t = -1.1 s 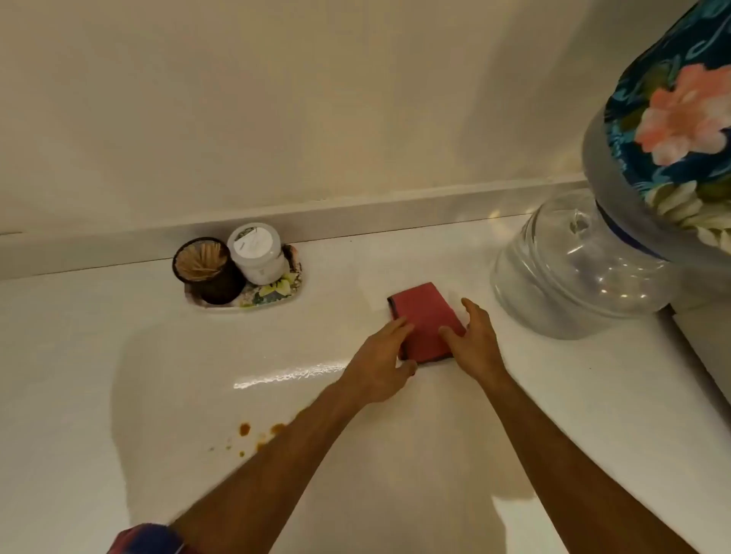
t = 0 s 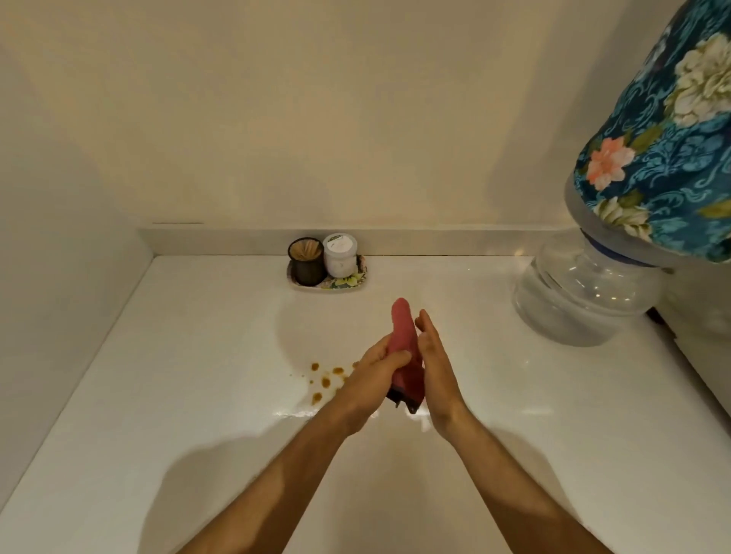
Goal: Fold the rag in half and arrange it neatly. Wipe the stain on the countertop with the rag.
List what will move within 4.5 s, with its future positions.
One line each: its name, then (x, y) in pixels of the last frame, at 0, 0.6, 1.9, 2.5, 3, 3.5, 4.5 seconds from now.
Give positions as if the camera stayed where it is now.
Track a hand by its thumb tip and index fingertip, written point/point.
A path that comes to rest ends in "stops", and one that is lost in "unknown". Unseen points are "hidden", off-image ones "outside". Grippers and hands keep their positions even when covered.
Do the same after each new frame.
red rag with dark trim: (405, 354) (376, 403) (383, 404) (356, 384) (390, 387) (311, 376) (289, 373)
left hand: (409, 349)/(413, 334) (287, 408)/(286, 382) (270, 408)/(260, 368) (271, 408)/(260, 369) (271, 408)/(260, 368) (272, 409)/(260, 368) (269, 403)/(254, 365)
right hand: (418, 331)/(413, 314) (408, 379)/(376, 386) (366, 411)/(370, 383) (338, 390)/(343, 363) (368, 387)/(375, 364) (295, 385)/(293, 363) (269, 389)/(267, 365)

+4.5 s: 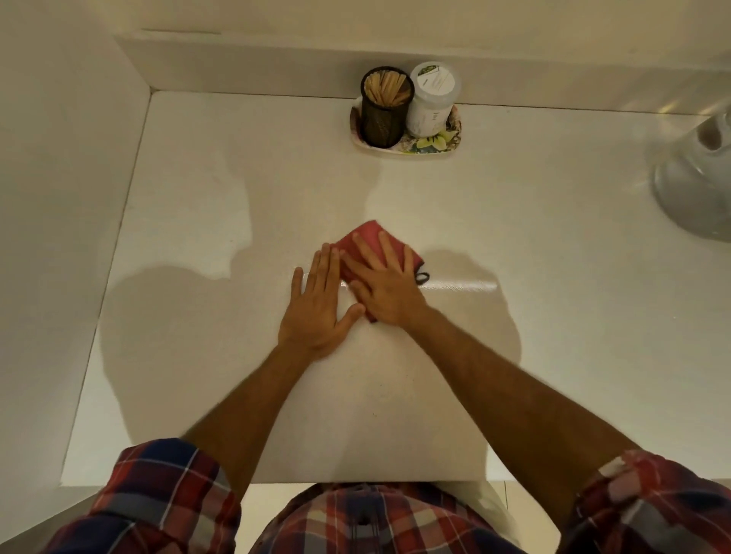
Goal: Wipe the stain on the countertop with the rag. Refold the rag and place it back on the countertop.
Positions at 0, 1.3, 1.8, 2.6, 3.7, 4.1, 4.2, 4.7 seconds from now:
red rag with dark trim: (377, 264) (398, 266) (473, 323) (376, 272) (542, 352) (618, 302) (630, 300) (625, 231)
left hand: (361, 300)/(333, 253) (352, 307)/(341, 258) (349, 309)/(342, 260) (354, 306)/(333, 254) (489, 334)/(489, 338) (588, 292)/(594, 285) (593, 283)/(608, 277) (605, 224)/(606, 211)
right hand: (355, 282)/(347, 253) (376, 290)/(372, 257) (452, 345)/(446, 306) (350, 294)/(342, 261) (573, 334)/(535, 314) (654, 292)/(636, 266) (662, 286)/(651, 262) (663, 224)/(674, 189)

